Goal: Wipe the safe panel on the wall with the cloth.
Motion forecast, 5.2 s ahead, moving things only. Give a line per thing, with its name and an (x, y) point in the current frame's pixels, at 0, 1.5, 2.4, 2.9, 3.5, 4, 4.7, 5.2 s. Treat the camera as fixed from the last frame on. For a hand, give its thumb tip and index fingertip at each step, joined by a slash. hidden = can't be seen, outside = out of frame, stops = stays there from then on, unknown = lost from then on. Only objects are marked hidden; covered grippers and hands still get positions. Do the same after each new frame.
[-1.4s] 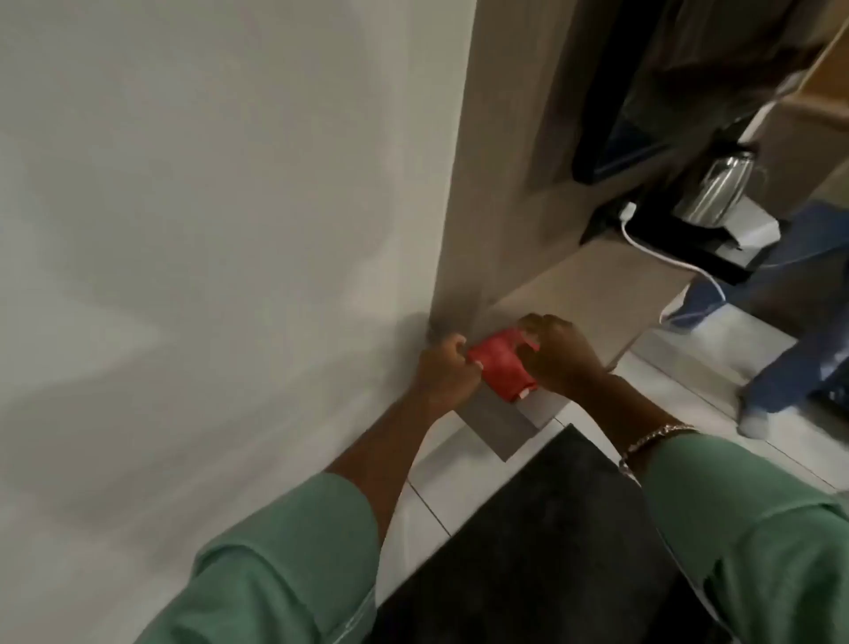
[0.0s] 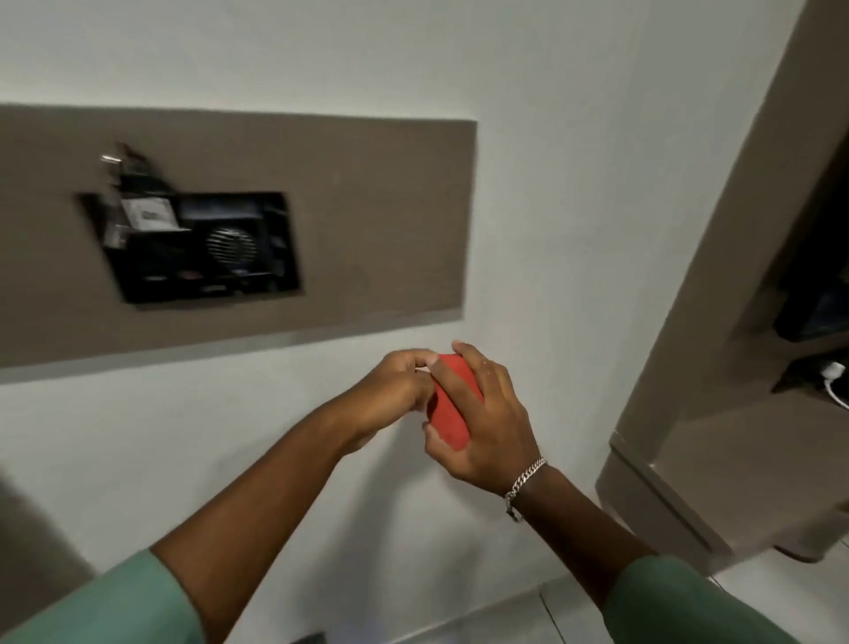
red cloth: (452, 398) (247, 246) (261, 251) (246, 237) (249, 242) (263, 284) (214, 270) (240, 260)
left hand: (429, 403)/(468, 391) (75, 211)/outside (94, 224)/(27, 120) stops
right hand: (426, 428)/(433, 356) (205, 245)/(222, 188) (230, 252)/(236, 194) (214, 240)/(204, 199) (222, 253)/(224, 197) (237, 282)/(288, 243) (184, 290)/(184, 232) (212, 278)/(213, 220)

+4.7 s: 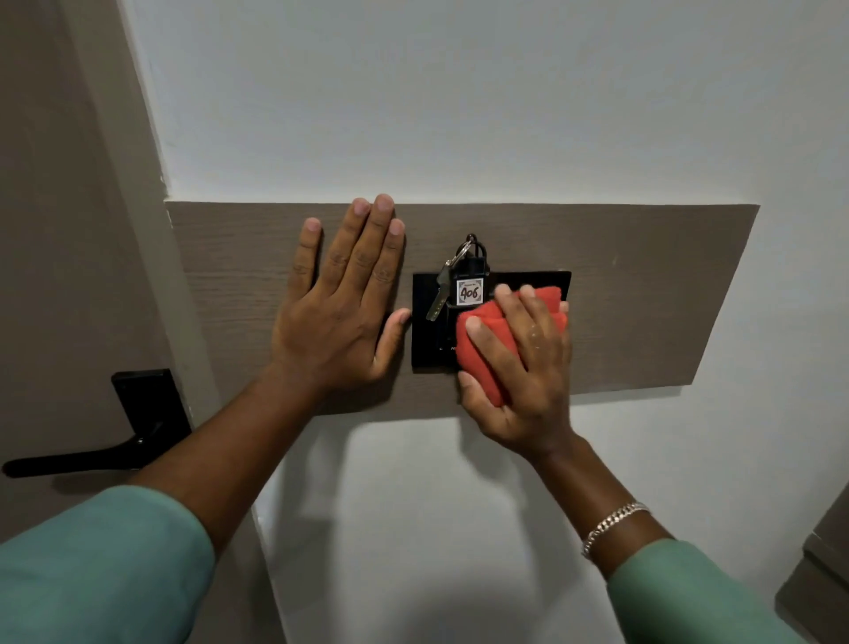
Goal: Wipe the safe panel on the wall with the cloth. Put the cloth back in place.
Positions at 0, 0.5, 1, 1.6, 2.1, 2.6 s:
red cloth: (504, 343) (525, 334) (532, 310) (584, 427) outside outside
left hand: (402, 301)/(389, 217) (400, 300)/(386, 218) (399, 302)/(385, 222) (589, 429)/(590, 413) outside outside
right hand: (468, 359)/(483, 308) (492, 349)/(503, 296) (521, 321)/(510, 276) (573, 446)/(563, 397) outside outside

